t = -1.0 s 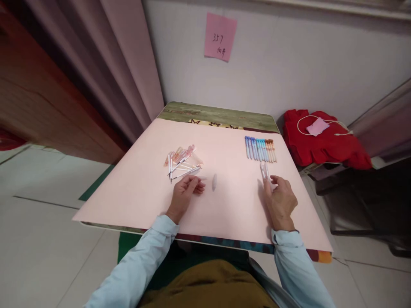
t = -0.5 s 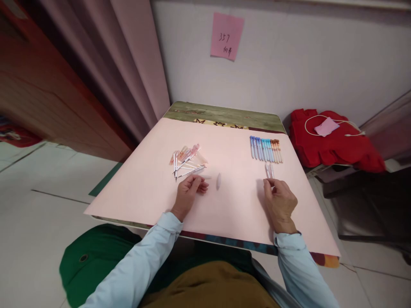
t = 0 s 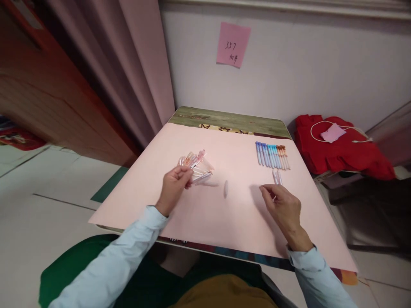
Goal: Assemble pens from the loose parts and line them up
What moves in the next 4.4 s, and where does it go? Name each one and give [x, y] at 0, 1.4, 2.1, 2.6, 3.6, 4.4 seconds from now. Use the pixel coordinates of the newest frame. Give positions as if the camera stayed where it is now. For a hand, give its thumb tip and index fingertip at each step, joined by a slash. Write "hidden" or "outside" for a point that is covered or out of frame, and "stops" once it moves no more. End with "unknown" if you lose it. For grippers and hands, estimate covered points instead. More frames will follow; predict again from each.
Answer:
translucent pen barrel: [225, 188] [178, 152] [176, 157] [180, 159] [191, 163] [190, 165]
thin white pen refill: hidden hidden hidden [193, 163] [226, 158] [214, 154]
left hand: [195, 172]/[193, 175] [180, 153]/[178, 156] [175, 158]/[178, 155] [178, 158]/[182, 156] [191, 163]/[193, 165] [187, 164]/[193, 162]
right hand: [263, 188]/[262, 189] [212, 154]/[211, 157] [193, 166]/[189, 167] [193, 168]/[192, 168] [226, 161]/[227, 160] [212, 163]/[211, 163]

